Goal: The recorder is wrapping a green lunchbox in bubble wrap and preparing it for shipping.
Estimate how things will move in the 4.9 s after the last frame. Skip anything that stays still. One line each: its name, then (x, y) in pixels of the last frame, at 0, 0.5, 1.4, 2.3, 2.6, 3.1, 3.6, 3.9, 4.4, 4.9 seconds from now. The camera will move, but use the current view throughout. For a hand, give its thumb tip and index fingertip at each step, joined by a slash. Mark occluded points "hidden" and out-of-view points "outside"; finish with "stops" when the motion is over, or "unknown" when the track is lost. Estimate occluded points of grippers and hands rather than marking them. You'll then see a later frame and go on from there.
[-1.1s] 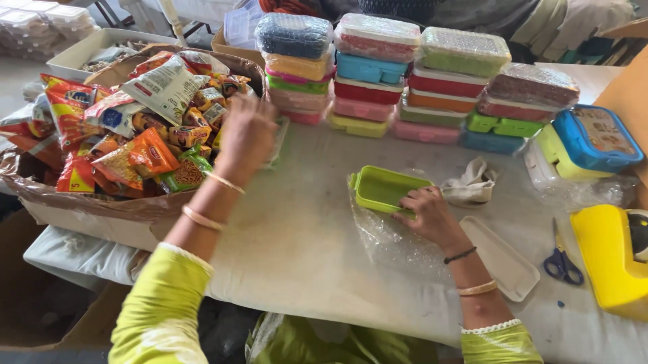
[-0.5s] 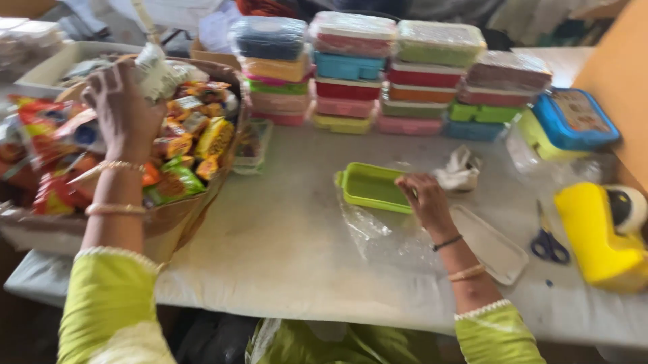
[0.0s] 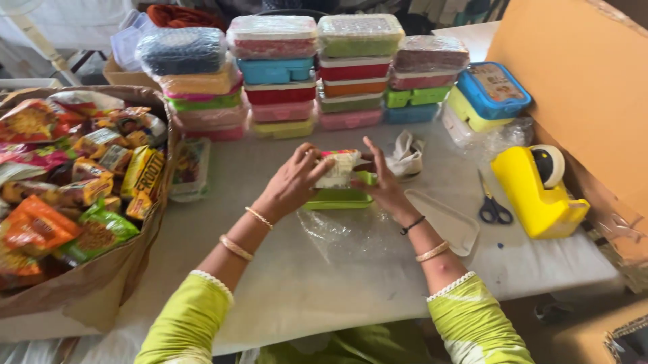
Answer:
green lunchbox: (339, 194) (339, 194) (338, 184) (335, 183) (334, 182) (338, 183) stops
pink and white snack packet: (339, 168) (346, 180) stops
small orange biscuit packet: (86, 192) (86, 192) (86, 192) (86, 192) (86, 192) (86, 192) (86, 192) (86, 192) (86, 192) (138, 173)
left hand: (312, 190)/(328, 159) (321, 187)/(324, 174) (324, 192)/(325, 176) (356, 214)/(357, 172) (350, 197)/(350, 168) (331, 188)/(327, 170) (319, 189)/(316, 177) (317, 189)/(315, 169) (318, 189)/(314, 170) (116, 178)/(89, 162)
right hand: (354, 178)/(364, 141) (374, 169)/(372, 165) (363, 188)/(369, 172) (367, 180)/(371, 168) (365, 181)/(368, 166) (370, 178)/(369, 167) (365, 191)/(360, 171) (367, 190)/(361, 170) (368, 189)/(361, 168) (375, 177)/(373, 166)

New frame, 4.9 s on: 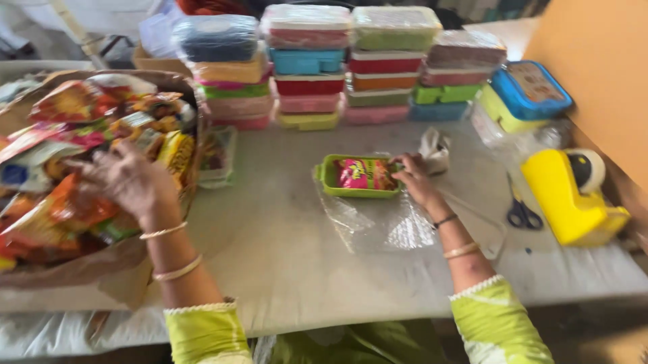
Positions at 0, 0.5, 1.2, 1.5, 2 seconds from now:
small orange biscuit packet: (164, 156) (225, 138) (336, 172) (338, 172) (341, 165)
left hand: (143, 160)/(119, 142) (232, 136)/(220, 121) (334, 182)/(333, 162) (342, 186)/(341, 167) (352, 197)/(350, 170)
right hand: (395, 174)/(394, 163) (391, 175)/(390, 164) (388, 175)/(388, 164) (388, 175)/(389, 165) (426, 166)/(435, 164)

